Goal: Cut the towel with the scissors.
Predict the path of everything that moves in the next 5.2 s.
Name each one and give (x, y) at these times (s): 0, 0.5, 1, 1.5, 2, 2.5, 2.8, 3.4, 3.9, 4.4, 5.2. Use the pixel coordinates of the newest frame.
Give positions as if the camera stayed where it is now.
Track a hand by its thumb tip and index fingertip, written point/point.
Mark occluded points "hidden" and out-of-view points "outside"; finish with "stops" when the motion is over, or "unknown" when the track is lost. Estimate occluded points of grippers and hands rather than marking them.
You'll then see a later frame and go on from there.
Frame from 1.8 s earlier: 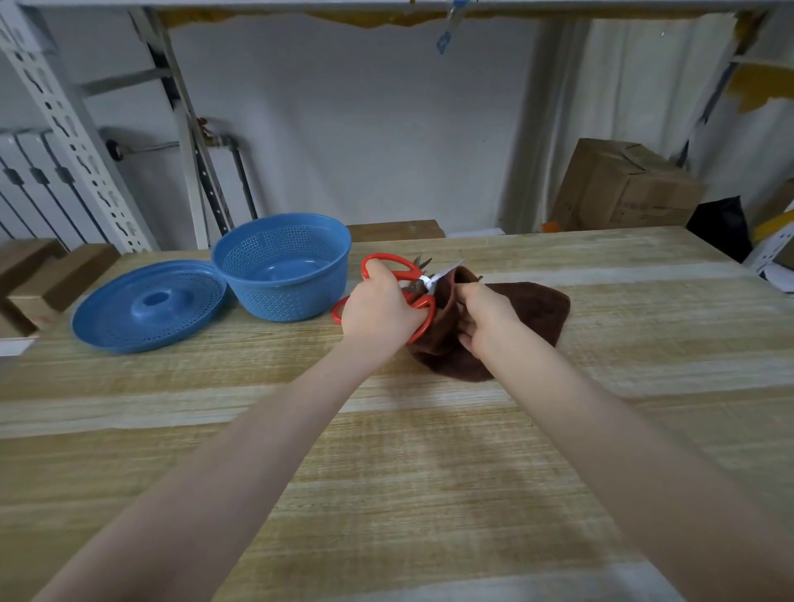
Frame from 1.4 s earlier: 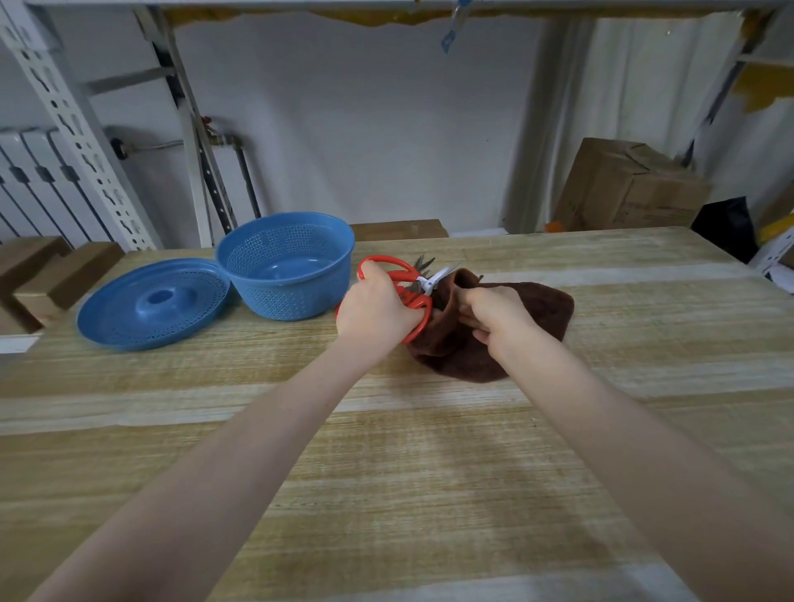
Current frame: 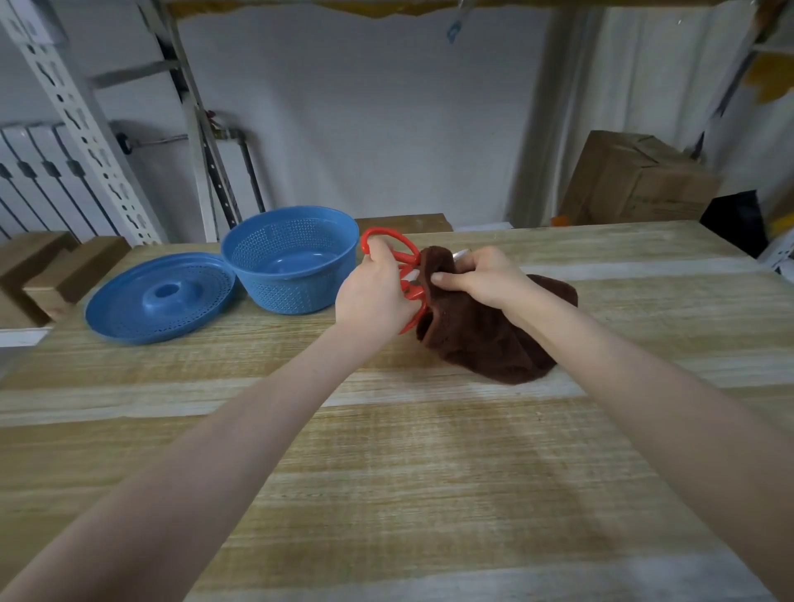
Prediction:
brown towel: (490, 330) (493, 333) (494, 335) (489, 337) (485, 330) (477, 327) (481, 330) (484, 333) (487, 324) (492, 339) (488, 308)
red-handled scissors: (403, 273) (408, 279) (398, 278) (405, 286) (410, 278) (402, 277) (410, 280) (417, 287) (409, 288) (413, 293) (405, 289)
left hand: (417, 278)/(384, 250) (421, 288)/(385, 257) (418, 286)/(364, 254) (418, 305)/(396, 251) (424, 296)/(400, 247) (412, 287)/(395, 247) (418, 291)/(403, 252) (428, 299)/(407, 256) (431, 304)/(393, 252) (429, 319)/(397, 257) (425, 258)/(419, 319)
right hand: (428, 277)/(435, 285) (433, 285)/(440, 287) (457, 284)/(460, 278) (422, 288)/(440, 293) (437, 257)/(444, 274) (429, 266)/(449, 256) (427, 271)/(440, 282) (436, 284)/(443, 292) (452, 263)/(458, 282) (449, 296)/(453, 302) (512, 230)/(492, 243)

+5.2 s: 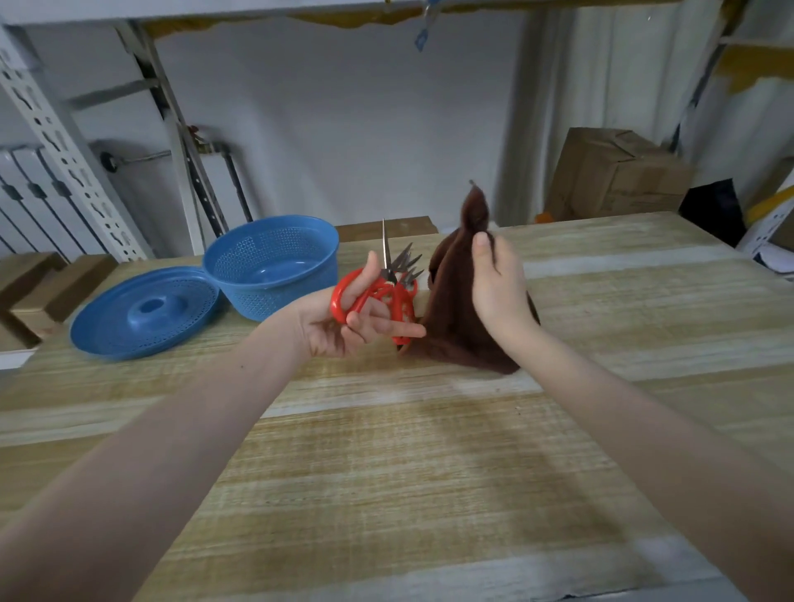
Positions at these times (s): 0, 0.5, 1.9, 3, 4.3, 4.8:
brown towel: (464, 308) (464, 326) (450, 331) (444, 310) (454, 349) (447, 336)
red-handled scissors: (378, 293) (385, 297) (416, 281) (405, 321) (396, 307) (393, 303)
left hand: (395, 262)/(394, 322) (392, 270)/(432, 342) (414, 269)/(417, 276) (405, 293)/(408, 298) (403, 269)/(404, 295) (394, 262)/(397, 293)
right hand: (482, 231)/(465, 244) (411, 281)/(399, 288) (449, 266)/(448, 270) (435, 235)/(444, 234) (398, 303)/(402, 312) (438, 245)/(436, 278)

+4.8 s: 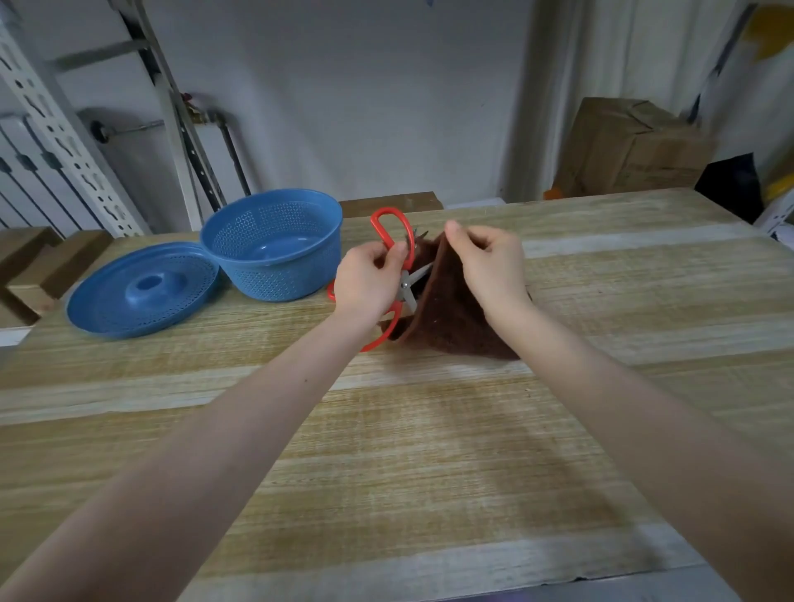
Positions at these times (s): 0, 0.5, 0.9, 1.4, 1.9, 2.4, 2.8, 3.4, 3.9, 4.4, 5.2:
brown towel: (455, 315) (457, 331) (464, 336) (467, 333) (454, 320) (458, 284) (439, 336) (460, 337) (432, 335) (445, 338) (453, 339)
red-handled scissors: (399, 281) (395, 293) (404, 289) (408, 289) (408, 283) (394, 274) (394, 273) (393, 276) (388, 262) (392, 285) (397, 283)
left hand: (401, 237)/(404, 270) (399, 247)/(406, 276) (410, 243)/(411, 274) (417, 246)/(413, 277) (405, 239)/(409, 272) (393, 226)/(400, 261) (397, 234)/(396, 267) (390, 238)/(383, 264) (389, 240)/(382, 265) (394, 242)/(394, 268) (406, 242)/(405, 266)
right hand: (448, 219)/(445, 254) (424, 291)/(421, 264) (410, 288)/(424, 290) (423, 282)/(426, 291) (450, 242)/(457, 273) (497, 198)/(482, 208) (412, 247)/(416, 227) (451, 260)/(445, 266) (409, 241)/(417, 237) (399, 280)/(407, 290) (413, 285)/(407, 287)

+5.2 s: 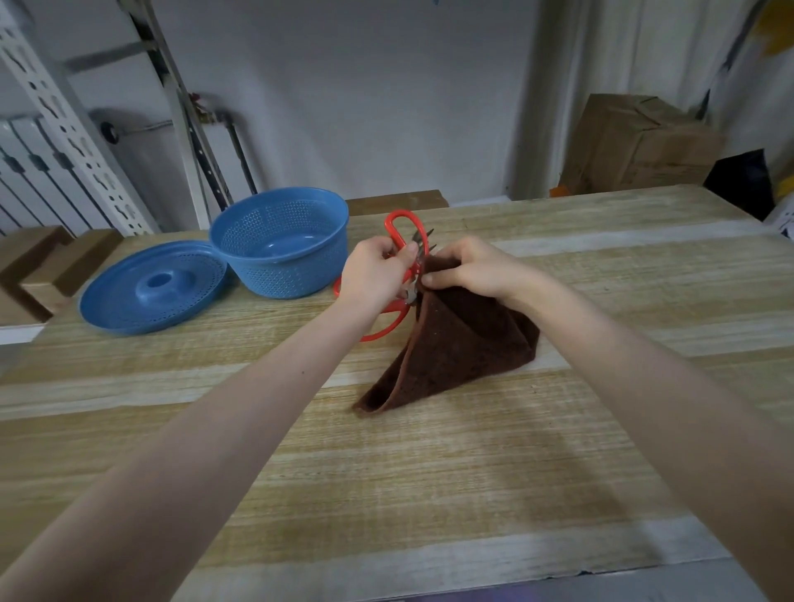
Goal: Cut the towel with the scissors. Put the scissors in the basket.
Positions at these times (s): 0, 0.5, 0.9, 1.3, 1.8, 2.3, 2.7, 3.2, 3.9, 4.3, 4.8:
brown towel: (459, 335) (462, 335) (468, 327) (443, 300) (451, 321) (486, 300) (527, 277) stops
red-handled scissors: (403, 279) (401, 278) (377, 268) (382, 253) (390, 256) (369, 251) (357, 234) (342, 209) (265, 209) (262, 205) (283, 224)
left hand: (412, 239)/(411, 263) (407, 237)/(407, 257) (376, 223)/(383, 245) (369, 213)/(381, 229) (375, 215)/(388, 235) (352, 214)/(366, 229) (339, 202)/(349, 213) (304, 192)/(315, 199) (243, 203)/(249, 216) (241, 186)/(264, 196) (285, 224)/(277, 244)
right hand: (419, 281)/(413, 283) (422, 276)/(422, 274) (438, 251)/(441, 249) (471, 196)/(453, 203) (399, 261)/(415, 277) (480, 237)/(499, 241) (402, 249)/(403, 280) (361, 225)/(358, 239) (297, 212)/(293, 224) (286, 200)/(289, 223) (388, 264)/(390, 273)

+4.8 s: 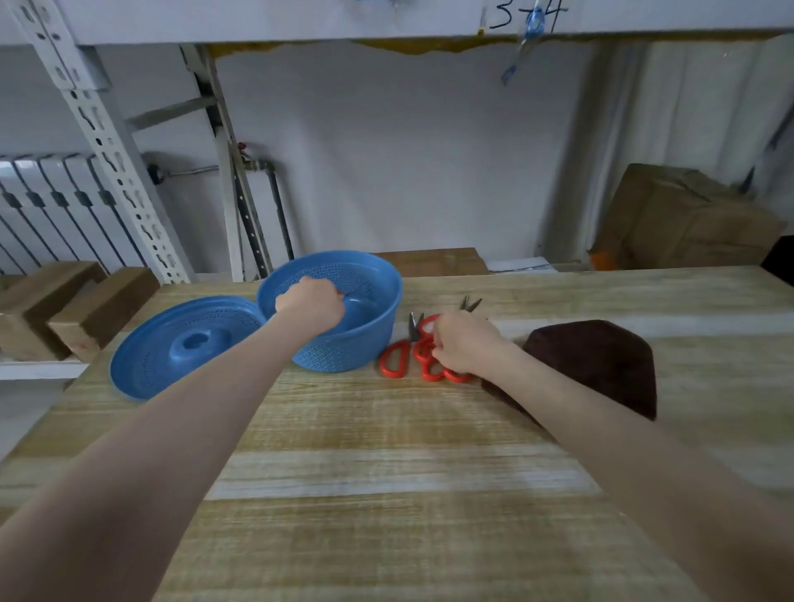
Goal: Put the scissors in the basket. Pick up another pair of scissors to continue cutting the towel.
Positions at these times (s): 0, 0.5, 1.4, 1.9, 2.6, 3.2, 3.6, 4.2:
brown towel: (589, 362) (589, 362) (589, 362) (589, 362) (558, 385) (526, 408) (536, 418) (539, 402)
red-handled scissors: (336, 297) (350, 312) (365, 324) stops
red-handled scissors: (442, 350) (439, 347) (434, 343) (452, 357) (427, 360) (449, 381) (457, 372) (472, 354)
left hand: (334, 292)/(324, 312) (333, 311)/(329, 323) (425, 347)/(432, 361) (439, 364)/(437, 377) (440, 355)/(432, 346) (472, 365)/(471, 349) (491, 324)/(476, 326) (478, 340)/(470, 328)
right hand: (442, 342)/(445, 354) (425, 357)/(432, 350) (450, 374)/(448, 361) (482, 376)/(483, 399) (552, 352)/(558, 375) (485, 350)/(484, 333) (492, 347)/(491, 333) (507, 331)/(498, 316)

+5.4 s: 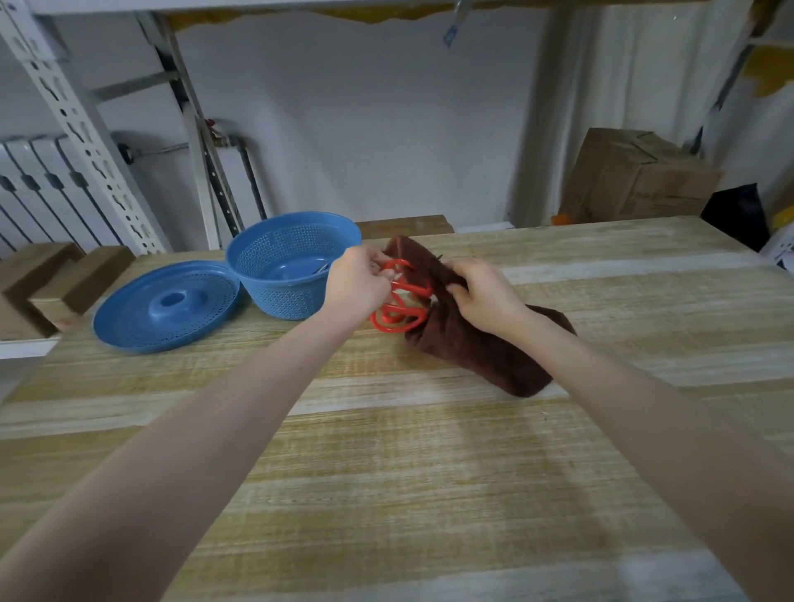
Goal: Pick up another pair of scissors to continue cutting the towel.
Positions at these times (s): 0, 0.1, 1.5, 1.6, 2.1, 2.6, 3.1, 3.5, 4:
brown towel: (481, 338) (481, 327) (454, 363) (454, 363) (453, 362) (457, 345) (459, 360) (472, 346) (484, 339)
red-handled scissors: (404, 295) (397, 292) (395, 295) (395, 296) (386, 287) (385, 290) (406, 281) (404, 289) (411, 312)
left hand: (387, 269)/(389, 264) (374, 265)/(374, 261) (342, 284)/(326, 275) (362, 278)/(341, 260) (349, 270)/(340, 279) (361, 284)/(349, 291) (379, 270)/(365, 274) (383, 277)/(364, 280) (426, 316)/(380, 304)
right hand: (448, 284)/(440, 282) (462, 268)/(460, 276) (424, 297)/(426, 317) (424, 295)/(426, 316) (433, 291)/(421, 313) (455, 303)/(446, 292) (435, 310)/(479, 326) (469, 300)/(468, 312) (499, 284)/(487, 293)

